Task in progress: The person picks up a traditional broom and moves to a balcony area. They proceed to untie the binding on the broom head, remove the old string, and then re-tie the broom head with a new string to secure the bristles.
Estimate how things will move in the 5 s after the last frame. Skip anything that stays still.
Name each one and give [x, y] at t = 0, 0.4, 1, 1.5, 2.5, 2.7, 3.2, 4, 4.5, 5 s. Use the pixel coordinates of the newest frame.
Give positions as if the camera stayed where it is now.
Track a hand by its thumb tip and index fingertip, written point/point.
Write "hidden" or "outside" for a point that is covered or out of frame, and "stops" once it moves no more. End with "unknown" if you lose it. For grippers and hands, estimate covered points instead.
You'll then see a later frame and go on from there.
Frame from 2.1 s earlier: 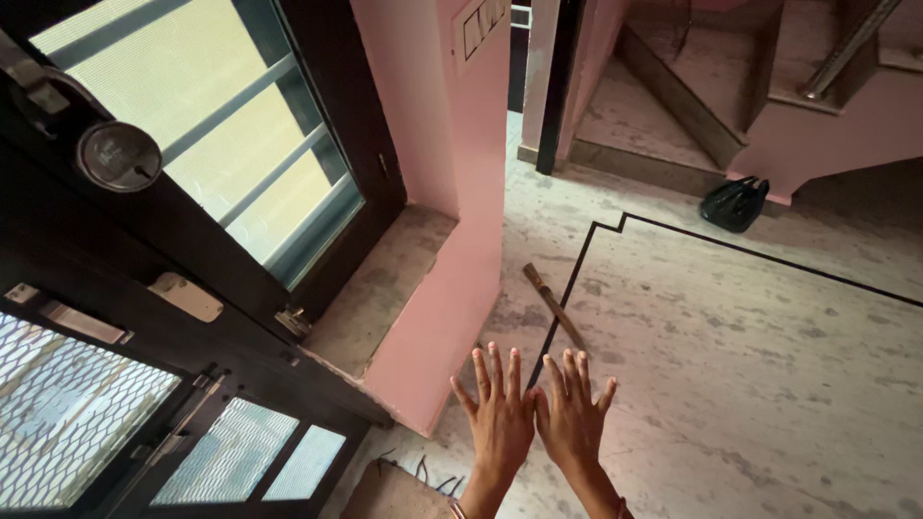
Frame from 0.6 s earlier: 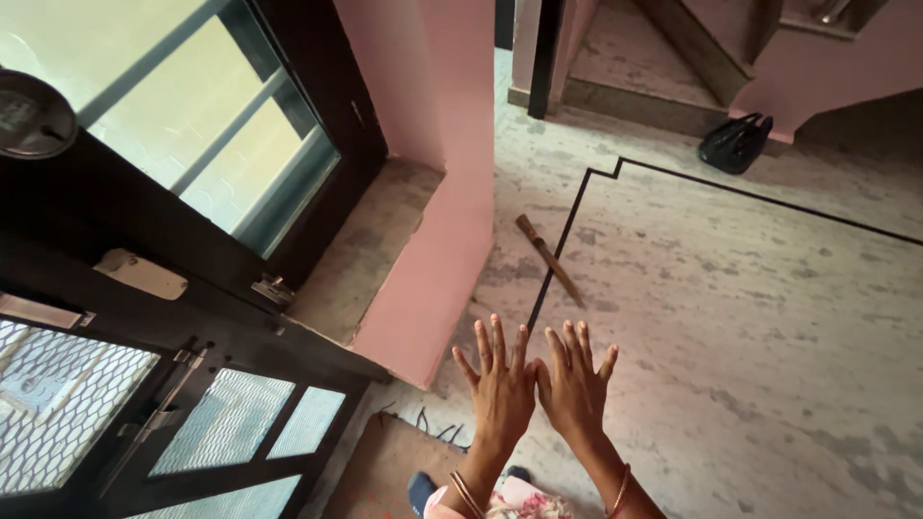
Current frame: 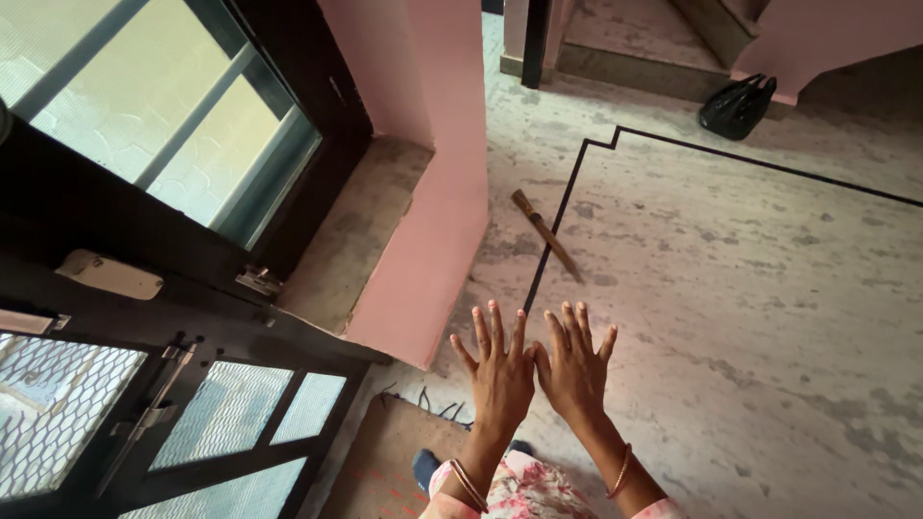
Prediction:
brown stick broom with yellow band and black binding: [547, 234] [547, 234] [547, 234] [547, 234] [547, 234] [547, 234] [547, 234] [566, 227] [564, 225] [585, 179]
left hand: [531, 348]/[519, 312] [532, 342]/[520, 298] [536, 294]/[529, 259] [518, 237]/[512, 217] [508, 199]/[513, 187] [508, 197]/[514, 182] [507, 181]/[514, 169] [507, 198]/[511, 174] [509, 211]/[508, 186] [552, 190]/[545, 202]
right hand: [537, 347]/[551, 314] [545, 334]/[559, 299] [542, 285]/[554, 255] [535, 223]/[545, 202] [553, 208]/[553, 205] [550, 219]/[549, 218] [555, 237]/[560, 237] [571, 231]/[579, 222] [585, 212]/[573, 202] [618, 137]/[602, 137]

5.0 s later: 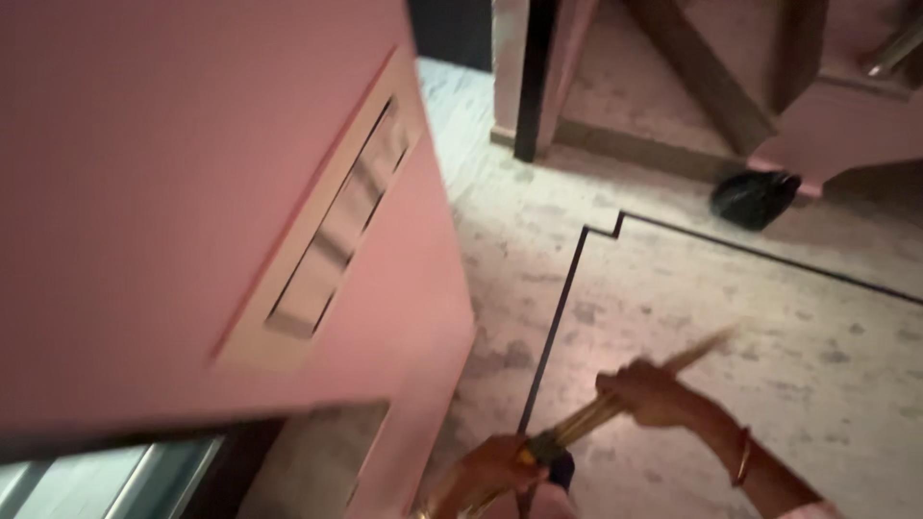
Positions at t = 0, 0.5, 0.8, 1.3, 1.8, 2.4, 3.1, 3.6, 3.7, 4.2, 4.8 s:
brown stick broom with yellow band and black binding: [588, 418] [520, 424] [458, 472] outside outside outside outside outside outside outside outside
left hand: [546, 474]/[539, 467] [516, 514]/[504, 502] outside outside outside outside outside outside outside outside outside/[6, 427]
right hand: [626, 406]/[608, 397] [509, 498]/[512, 487] outside outside outside outside outside outside outside outside outside

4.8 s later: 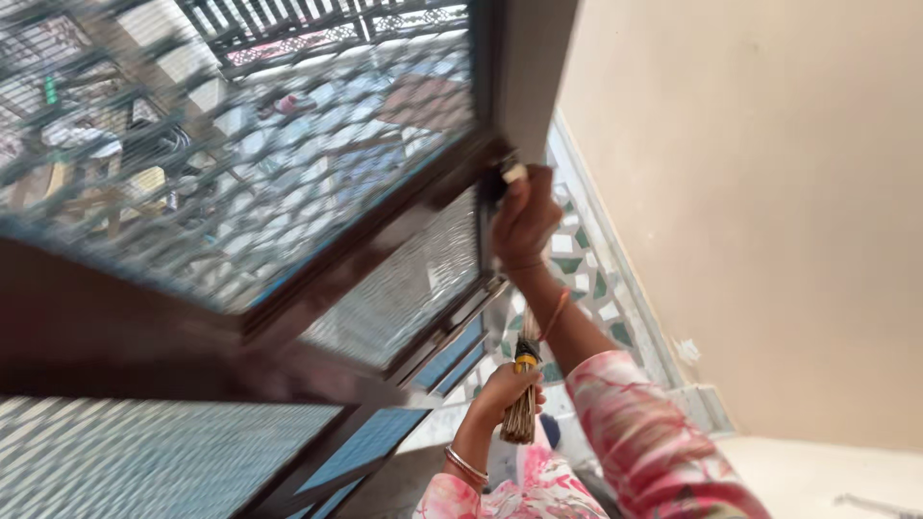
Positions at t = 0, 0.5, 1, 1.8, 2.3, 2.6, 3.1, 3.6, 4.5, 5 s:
brown stick broom with yellow band and black binding: [529, 339] [475, 314] [456, 302] [321, 328] outside outside outside outside outside outside
dark brown door with mesh panels: [245, 353] [144, 420] [67, 480] outside hidden hidden hidden hidden outside outside
left hand: [537, 373]/[535, 380] [496, 344]/[496, 346] [472, 330]/[464, 329] [385, 367]/[365, 368] outside outside outside outside outside outside
right hand: [521, 177]/[518, 174] [375, 239]/[388, 222] [250, 314]/[269, 282] outside outside unknown

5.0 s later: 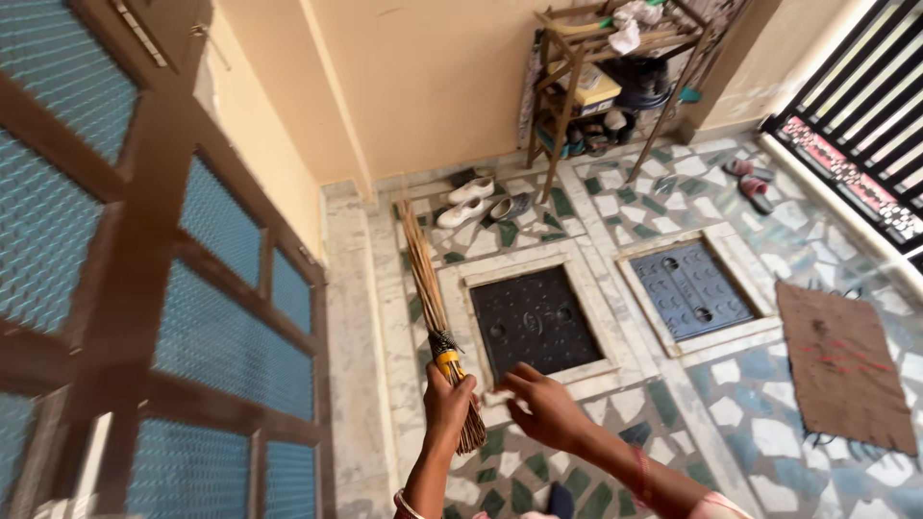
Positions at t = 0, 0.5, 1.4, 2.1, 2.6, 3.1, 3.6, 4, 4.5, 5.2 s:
brown stick broom with yellow band and black binding: [437, 323] [529, 323] [575, 245] [589, 163] [593, 105] [560, 84] [538, 51] [532, 44] [553, 26] [578, 59]
left hand: [470, 380]/[452, 366] [546, 360]/[549, 372] [572, 274]/[589, 285] [592, 190]/[588, 196] [592, 120]/[590, 137] [558, 99]/[558, 115] [527, 61]/[525, 62] [528, 59]/[521, 55] [543, 41]/[537, 39] [567, 68]/[563, 68]
right hand: [511, 402]/[496, 392] [606, 384]/[598, 378] [607, 283]/[603, 282] [600, 184]/[599, 177] [602, 121]/[603, 121] [564, 95]/[566, 93] [535, 69]/[536, 65] [534, 53]/[534, 47] [548, 39]/[551, 34] [571, 73]/[575, 69]

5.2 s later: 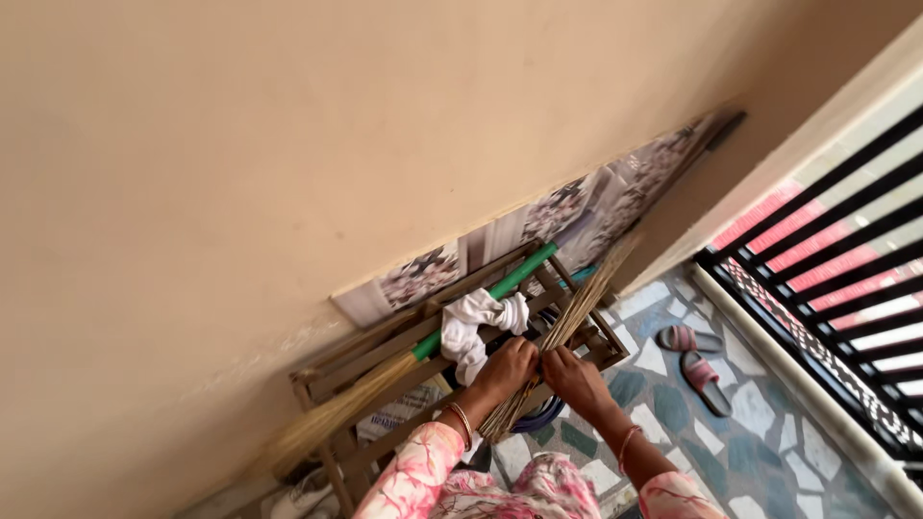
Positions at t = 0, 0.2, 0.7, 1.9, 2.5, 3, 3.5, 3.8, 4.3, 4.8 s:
brown stick broom with yellow band and black binding: [554, 340] [551, 345] [546, 348] [546, 354] [555, 341] [563, 333] stops
left hand: [536, 357]/[530, 356] [533, 369]/[527, 363] [529, 371]/[525, 366] [523, 366]/[522, 359] [542, 365]/[539, 351] [550, 376]/[540, 335] [556, 373]/[547, 334] [557, 374]/[550, 334] [562, 372]/[550, 329] [554, 353]/[555, 348]
right hand: [544, 369]/[551, 362] [546, 370]/[548, 366] [540, 379]/[546, 371] [537, 382]/[542, 375] [550, 367]/[559, 365] [555, 366]/[562, 366] [574, 357]/[575, 370] [576, 347]/[579, 362] [572, 360]/[574, 355] [564, 365]/[568, 357]

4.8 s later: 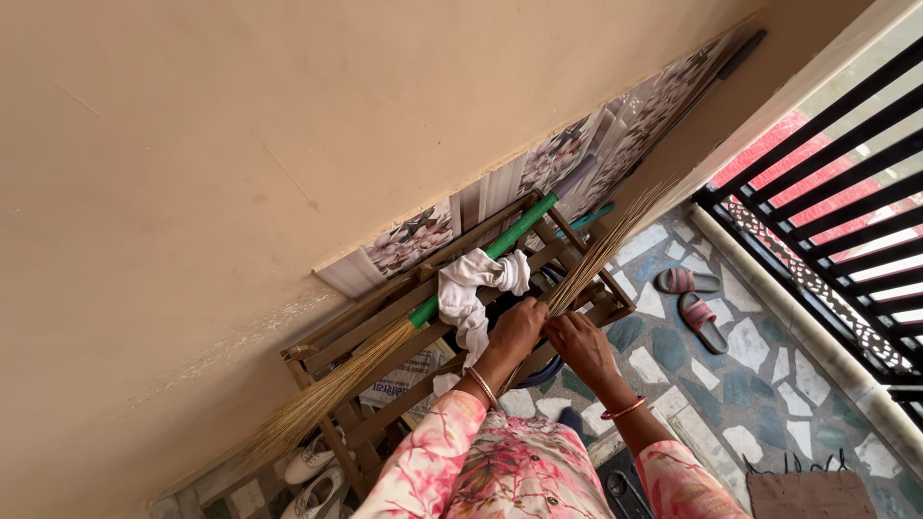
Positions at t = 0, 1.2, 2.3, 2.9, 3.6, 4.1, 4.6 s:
brown stick broom with yellow band and black binding: [557, 303] [547, 297] [550, 291] [545, 289] [548, 293] [508, 280] [540, 296]
left hand: [539, 319]/[541, 315] [515, 320]/[516, 318] [488, 273]/[482, 268] [525, 321]/[523, 311] [528, 313]/[523, 309] [483, 293]/[480, 289] [529, 319]/[520, 315]

